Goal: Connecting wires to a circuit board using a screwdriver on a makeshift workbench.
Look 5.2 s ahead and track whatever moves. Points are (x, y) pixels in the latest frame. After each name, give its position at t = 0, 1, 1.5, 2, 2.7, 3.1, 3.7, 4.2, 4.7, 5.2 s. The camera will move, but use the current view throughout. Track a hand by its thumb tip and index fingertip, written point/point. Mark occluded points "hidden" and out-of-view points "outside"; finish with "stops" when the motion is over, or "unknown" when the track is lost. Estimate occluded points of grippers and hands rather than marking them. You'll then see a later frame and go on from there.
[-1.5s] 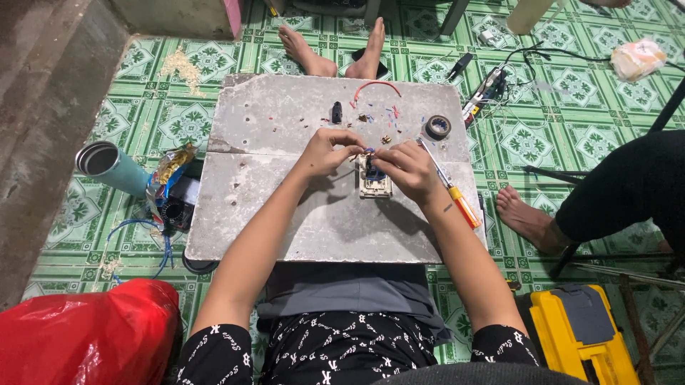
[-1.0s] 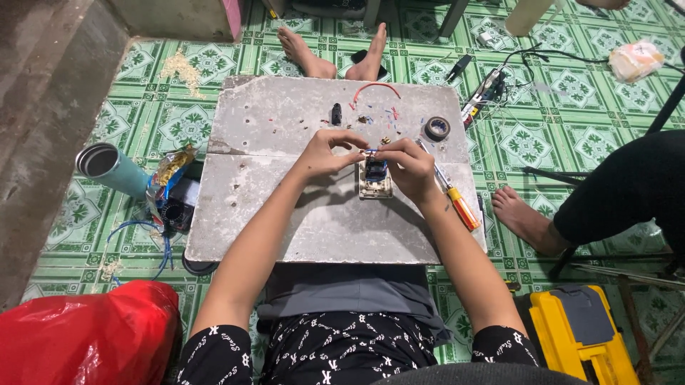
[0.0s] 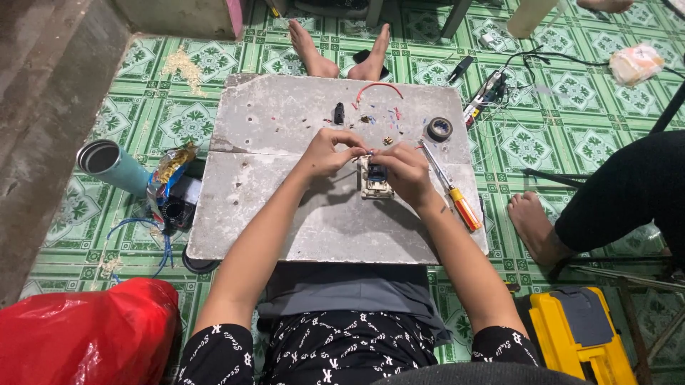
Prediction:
left hand: (367, 150)/(369, 150) (357, 155)/(361, 156) (356, 151)/(362, 158) (357, 155)/(357, 164) (356, 155)/(360, 163) (354, 156)/(362, 163) (358, 158)/(363, 163) (358, 152)/(358, 160) (357, 149)/(352, 153) (361, 143)/(366, 141)
right hand: (376, 154)/(369, 162) (363, 158)/(366, 160) (362, 154)/(364, 157) (360, 155)/(361, 158) (361, 157)/(360, 158) (361, 159)/(360, 160) (362, 159)/(362, 161) (367, 152)/(363, 156) (372, 146)/(364, 148) (375, 144)/(369, 143)

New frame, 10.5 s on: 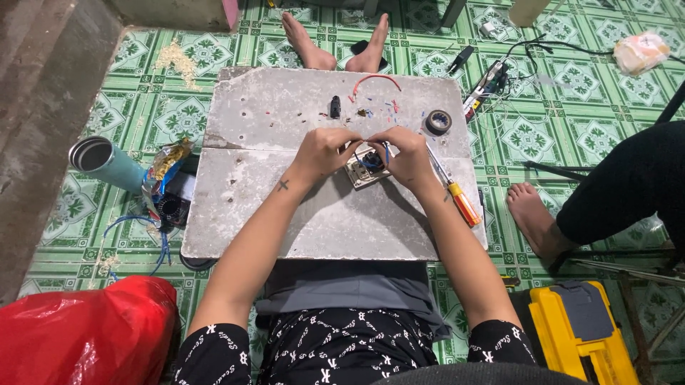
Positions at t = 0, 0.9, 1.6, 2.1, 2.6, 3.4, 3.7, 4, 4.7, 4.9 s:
left hand: (359, 141)/(363, 138) (360, 144)/(365, 139) (360, 146)/(366, 144) (363, 149)/(367, 143) (361, 146)/(369, 145) (364, 149)/(369, 145) (360, 145)/(367, 145) (363, 147)/(368, 145) (353, 131)/(366, 127) (332, 147)/(359, 129)

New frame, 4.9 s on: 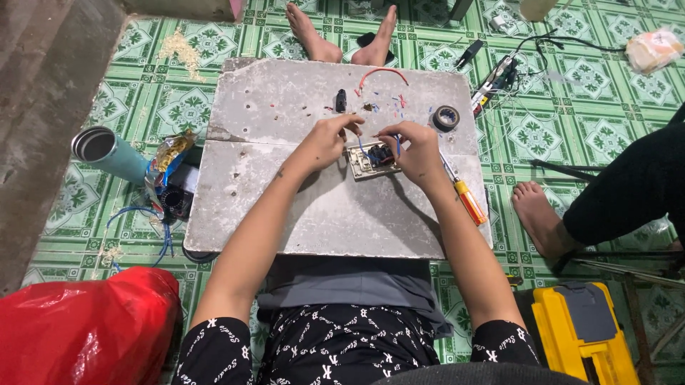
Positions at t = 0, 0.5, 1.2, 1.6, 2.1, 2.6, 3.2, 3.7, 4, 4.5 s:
short blue wire: (398, 143) hidden hidden hidden hidden hidden hidden hidden hidden (355, 107)
left hand: (337, 141)/(365, 123) (367, 183)/(373, 126) (366, 183)/(374, 129) (367, 183)/(369, 131) (366, 183)/(371, 130) (366, 180)/(372, 128) (366, 177)/(372, 131) (363, 167)/(377, 124) (359, 167)/(377, 121) (347, 122)/(361, 122)
right hand: (380, 134)/(379, 133) (391, 141)/(387, 140) (392, 144)/(387, 141) (385, 139)/(382, 141) (389, 142)/(383, 143) (385, 147)/(376, 149) (386, 141)/(379, 134) (392, 134)/(383, 121) stops

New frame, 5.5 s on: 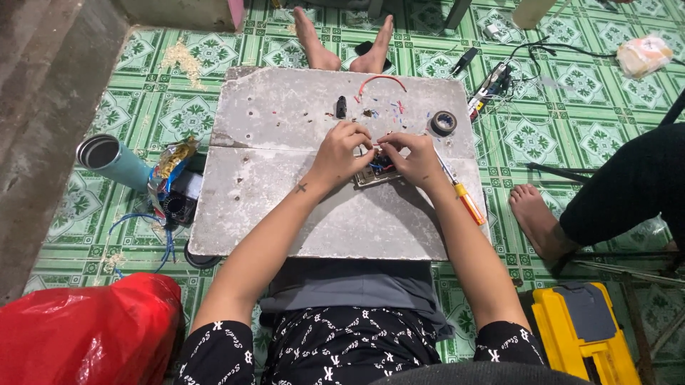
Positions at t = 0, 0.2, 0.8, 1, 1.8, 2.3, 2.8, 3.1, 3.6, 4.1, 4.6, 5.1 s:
left hand: (374, 151)/(369, 150) (373, 145)/(369, 144) (372, 144)/(369, 147) (371, 148)/(367, 151) (373, 145)/(373, 146) (370, 151)/(374, 148) (371, 150)/(374, 143) (371, 145)/(373, 144) (373, 145)/(376, 143) (370, 149)/(371, 150) (344, 134)/(349, 129) (337, 131)/(343, 127)

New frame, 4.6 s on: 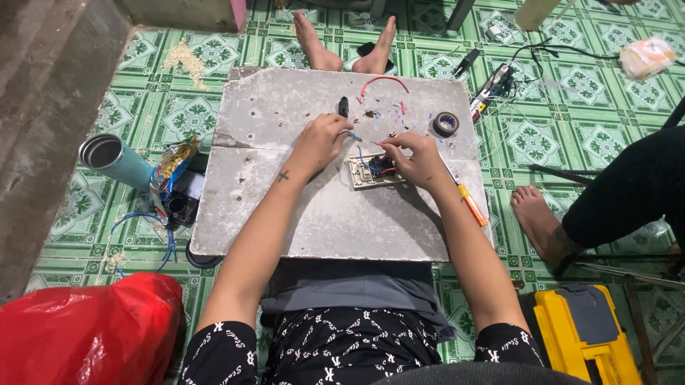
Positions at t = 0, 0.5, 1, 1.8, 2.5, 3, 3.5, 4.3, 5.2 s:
short blue wire: (352, 135) (351, 138) (374, 127) (387, 133) (385, 142) (386, 141) (385, 141) (383, 144) hidden
left hand: (347, 134)/(352, 129) (339, 132)/(345, 127) (361, 123)/(365, 120) (378, 136)/(378, 133) (378, 142)/(381, 132) (381, 145)/(383, 139) (378, 143)/(383, 141) (379, 145)/(383, 146) (376, 138)/(383, 132)
right hand: (386, 145)/(381, 143) (385, 141)/(380, 136) (382, 139)/(383, 117) (392, 134)/(388, 133) (392, 135)/(385, 135) (399, 132)/(389, 131) (389, 139)/(384, 138) (384, 142)/(385, 144) (391, 138)/(390, 136)

